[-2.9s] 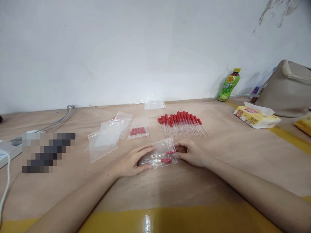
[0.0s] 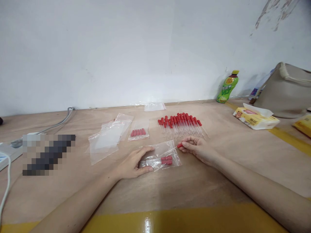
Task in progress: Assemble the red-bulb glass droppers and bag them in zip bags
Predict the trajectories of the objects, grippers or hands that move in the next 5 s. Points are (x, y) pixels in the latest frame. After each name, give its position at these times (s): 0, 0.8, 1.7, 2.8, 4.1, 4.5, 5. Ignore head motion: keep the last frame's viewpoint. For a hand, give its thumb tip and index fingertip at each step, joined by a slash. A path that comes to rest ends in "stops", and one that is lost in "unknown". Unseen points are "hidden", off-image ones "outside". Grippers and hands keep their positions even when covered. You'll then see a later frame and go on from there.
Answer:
red-bulb glass dropper: (173, 149) (161, 156) stops
red-bulb glass dropper: hidden hidden (169, 124) (171, 150) (160, 154) stops
red-bulb glass dropper: hidden hidden hidden hidden hidden (165, 124) (184, 137)
left hand: (151, 169)/(155, 149) (153, 169)/(156, 150) (152, 170)/(160, 153) (152, 169)/(158, 149) (153, 169)/(159, 152) (153, 170)/(159, 151) (152, 168)/(157, 147)
right hand: (183, 144)/(184, 142) (173, 150)/(170, 148) (166, 115)/(168, 116) (179, 148)/(177, 147) (160, 117)/(164, 118) (163, 113)/(165, 118) (191, 127)/(192, 131)

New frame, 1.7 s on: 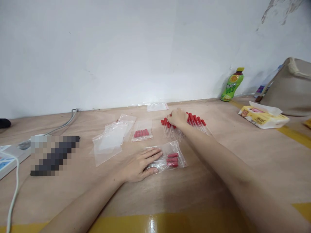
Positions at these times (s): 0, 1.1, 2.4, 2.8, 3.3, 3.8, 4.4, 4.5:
red-bulb glass dropper: (172, 124) (175, 150) (164, 154) (164, 154) (164, 154) (164, 154) (164, 154) hidden
red-bulb glass dropper: hidden hidden hidden (168, 124) (188, 137) (178, 144) (167, 151) (166, 150)
left hand: (157, 171)/(164, 154) (156, 170)/(162, 149) (157, 170)/(163, 152) (157, 171)/(162, 152) (156, 169)/(160, 148) unknown
right hand: (169, 115)/(171, 116) (183, 149)/(182, 147) (163, 117)/(167, 117) (165, 113)/(168, 118) (195, 127)/(197, 131) (187, 138)/(188, 139) (175, 149)/(177, 146) (173, 148)/(175, 147)

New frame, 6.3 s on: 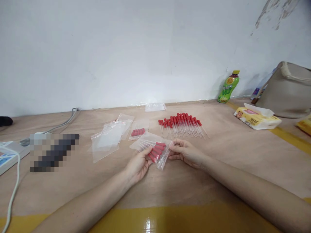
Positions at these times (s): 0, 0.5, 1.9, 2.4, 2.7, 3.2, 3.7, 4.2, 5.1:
clear zip bag: (152, 148) (141, 127) stops
clear zip bag: (105, 143) (105, 143) (147, 156) (155, 158) (156, 159) (156, 159) (159, 156) stops
red-bulb glass dropper: (162, 127) (162, 127) (162, 127) (161, 126) (166, 129) (174, 133) (184, 138) (174, 152) (166, 159)
left hand: (153, 146)/(157, 143) (146, 125)/(145, 126) (139, 169)/(150, 155) (153, 172)/(164, 166) (151, 173)/(160, 162) (151, 172)/(160, 161) (157, 167)/(165, 155) (156, 167)/(164, 151) (152, 168)/(160, 156)
right hand: (169, 147)/(171, 146) (173, 143)/(176, 145) (171, 130)/(171, 132) (160, 125)/(161, 125) (159, 123)/(158, 123) unknown

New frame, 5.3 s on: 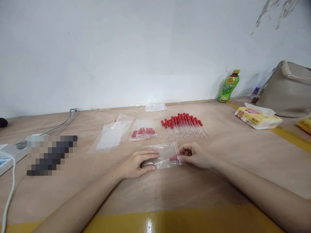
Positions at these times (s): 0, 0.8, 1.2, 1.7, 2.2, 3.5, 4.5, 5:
red-bulb glass dropper: hidden hidden hidden (168, 125) (190, 134) (167, 159) (164, 160) (164, 160)
red-bulb glass dropper: hidden hidden hidden hidden hidden (160, 129) (162, 129) (167, 124)
right hand: (177, 160)/(178, 159) (175, 155)/(178, 156) (176, 134)/(176, 135) (164, 118)/(167, 119) (195, 118)/(197, 123) (180, 157)/(176, 156) (164, 126)/(166, 128) (165, 121)/(166, 123)

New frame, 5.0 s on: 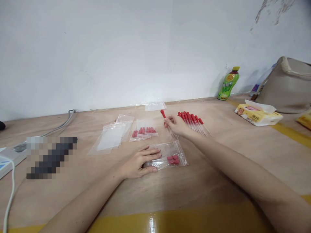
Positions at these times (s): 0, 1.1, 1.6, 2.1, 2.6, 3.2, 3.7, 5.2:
red-bulb glass dropper: (167, 123) (182, 144) (168, 154) (165, 157) stops
red-bulb glass dropper: hidden hidden hidden hidden (172, 125) (188, 138) (178, 148) (164, 155)
right hand: (165, 120)/(166, 122) (190, 144)/(188, 140) (177, 152)/(179, 152) (176, 128)/(178, 130) (168, 122)/(171, 123) (188, 135)/(192, 131) (183, 148)/(185, 145) (167, 126)/(167, 113)

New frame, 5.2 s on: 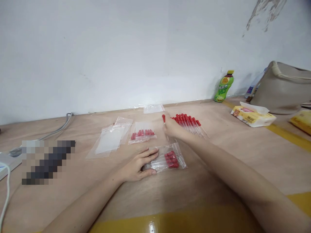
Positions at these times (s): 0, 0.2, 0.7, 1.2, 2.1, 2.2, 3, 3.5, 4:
clear zip bag: (165, 159) (166, 159) (166, 158) (166, 158) (166, 158) (165, 158) (164, 165) (162, 125) (144, 132)
red-bulb glass dropper: (166, 127) (186, 130) (191, 137) (177, 145) (162, 154) (162, 154) hidden hidden hidden
right hand: (166, 128)/(166, 115) (184, 127)/(190, 113) (192, 133)/(193, 129) (184, 141)/(185, 142) (175, 147)/(174, 148) (177, 143)/(176, 141) (181, 168)/(168, 168) (172, 130)/(166, 124) (146, 143)/(144, 131)

